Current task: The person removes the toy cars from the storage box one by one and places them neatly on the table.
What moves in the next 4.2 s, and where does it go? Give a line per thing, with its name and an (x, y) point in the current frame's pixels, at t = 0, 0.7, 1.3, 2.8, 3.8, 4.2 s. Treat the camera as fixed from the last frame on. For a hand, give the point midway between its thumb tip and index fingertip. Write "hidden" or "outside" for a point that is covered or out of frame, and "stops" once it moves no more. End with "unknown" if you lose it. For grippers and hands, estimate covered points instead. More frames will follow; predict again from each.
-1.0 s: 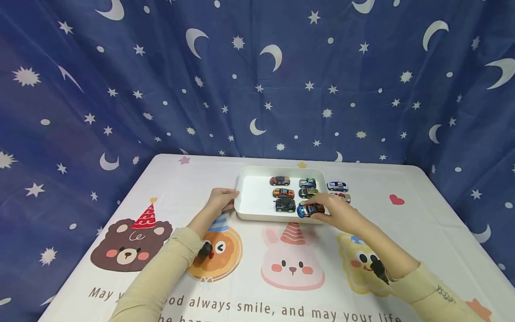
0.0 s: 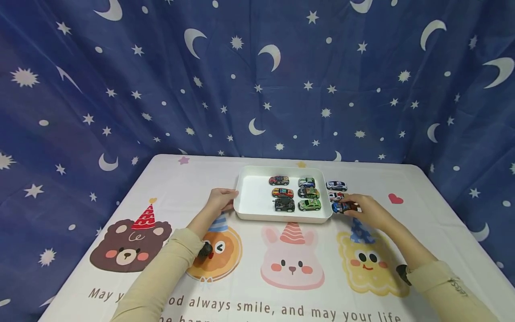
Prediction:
right hand: (341, 208) (341, 213) (340, 213) (325, 188) (291, 175) (279, 173)

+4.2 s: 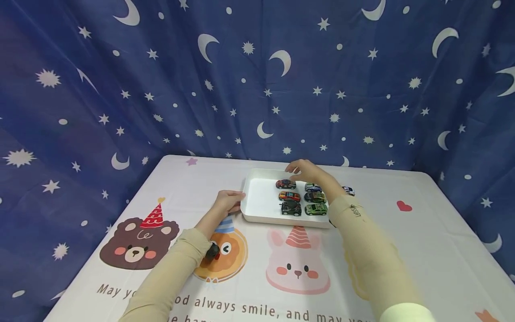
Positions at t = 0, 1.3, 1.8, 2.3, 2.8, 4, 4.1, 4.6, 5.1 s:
dark red toy car: (286, 184) (285, 185) (289, 178) (296, 175) (303, 177) (338, 184) (343, 185) (362, 190) (372, 192)
right hand: (286, 176) (287, 186) (291, 179) (298, 176) (305, 178) (340, 185) (345, 185) (365, 190) (374, 193)

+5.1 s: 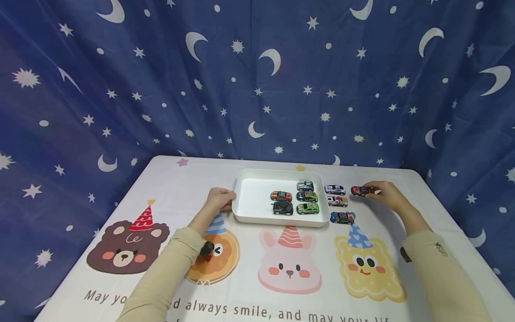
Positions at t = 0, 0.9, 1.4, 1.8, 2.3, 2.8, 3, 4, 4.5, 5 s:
right hand: (364, 191) (361, 194) (361, 193) (361, 192) (357, 189) (341, 185) (335, 183) (298, 182) (282, 185) (280, 193)

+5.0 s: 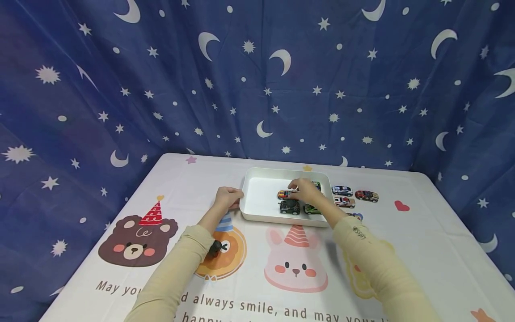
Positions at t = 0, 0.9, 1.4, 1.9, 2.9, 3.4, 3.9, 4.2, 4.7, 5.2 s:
orange toy car: (286, 194) (287, 192) (289, 190) (295, 190) (317, 193) (328, 195) (347, 198) (358, 201) (369, 205) (369, 206)
right hand: (287, 192) (287, 193) (289, 193) (295, 192) (319, 193) (330, 195) (348, 199) (359, 201) (369, 206) (370, 207)

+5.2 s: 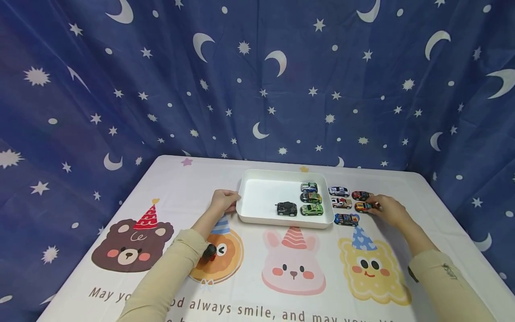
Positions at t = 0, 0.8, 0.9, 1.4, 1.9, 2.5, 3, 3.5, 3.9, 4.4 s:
right hand: (366, 207) (358, 193) (357, 193) (339, 194) (318, 198) (299, 199) (288, 199) (282, 203) (283, 209) (284, 207)

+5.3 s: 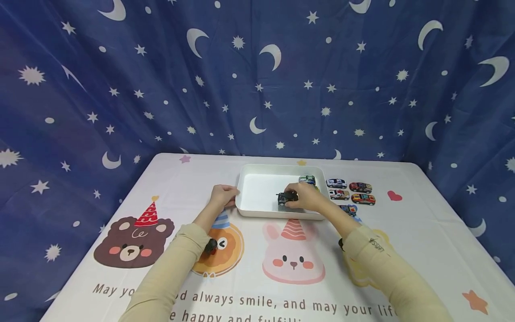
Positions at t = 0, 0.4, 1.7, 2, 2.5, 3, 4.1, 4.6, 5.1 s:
black toy car: (287, 198) (293, 196) (316, 202) (331, 203) (354, 207) (372, 210) stops
right hand: (285, 200) (289, 198) (313, 202) (327, 203) (351, 207) (368, 211) (365, 212) (366, 212) (364, 207)

